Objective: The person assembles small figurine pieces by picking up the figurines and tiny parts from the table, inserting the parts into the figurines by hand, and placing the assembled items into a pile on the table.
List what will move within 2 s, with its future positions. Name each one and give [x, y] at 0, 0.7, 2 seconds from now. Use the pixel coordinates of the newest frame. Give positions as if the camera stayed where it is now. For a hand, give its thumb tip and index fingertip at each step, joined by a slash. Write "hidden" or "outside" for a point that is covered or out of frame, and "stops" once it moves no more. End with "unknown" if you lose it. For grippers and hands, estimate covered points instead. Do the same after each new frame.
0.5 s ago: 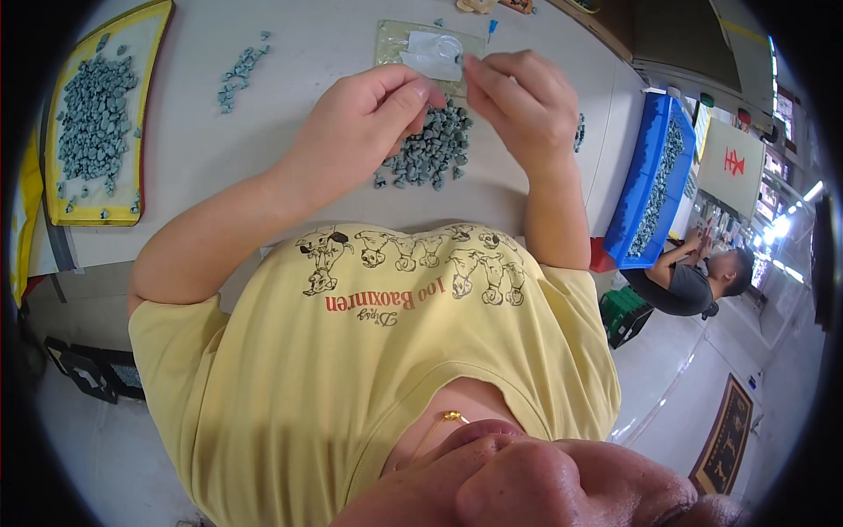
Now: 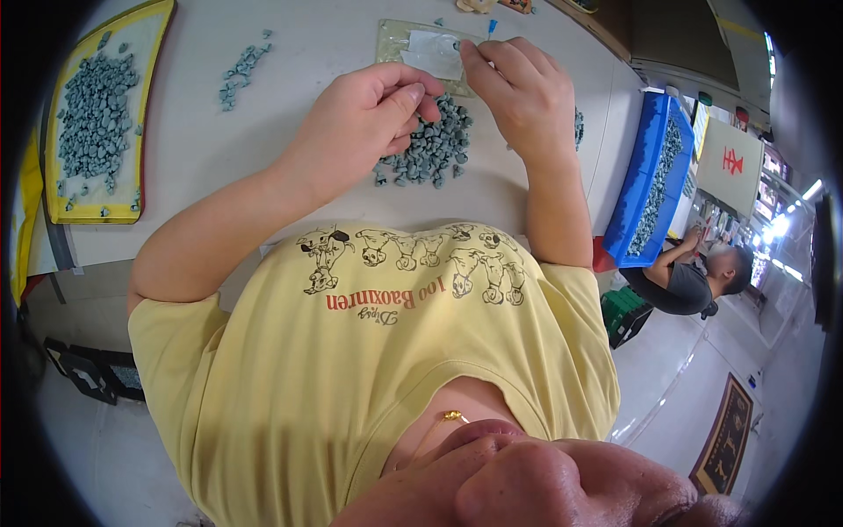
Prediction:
small blue-gray figurine: [457, 46] [471, 52] [445, 80]
left hand: [419, 91]/[442, 98] [423, 89]/[437, 82] [415, 65]/[407, 112]
right hand: [484, 71]/[471, 53] [483, 67]/[484, 55] [453, 94]/[457, 86]

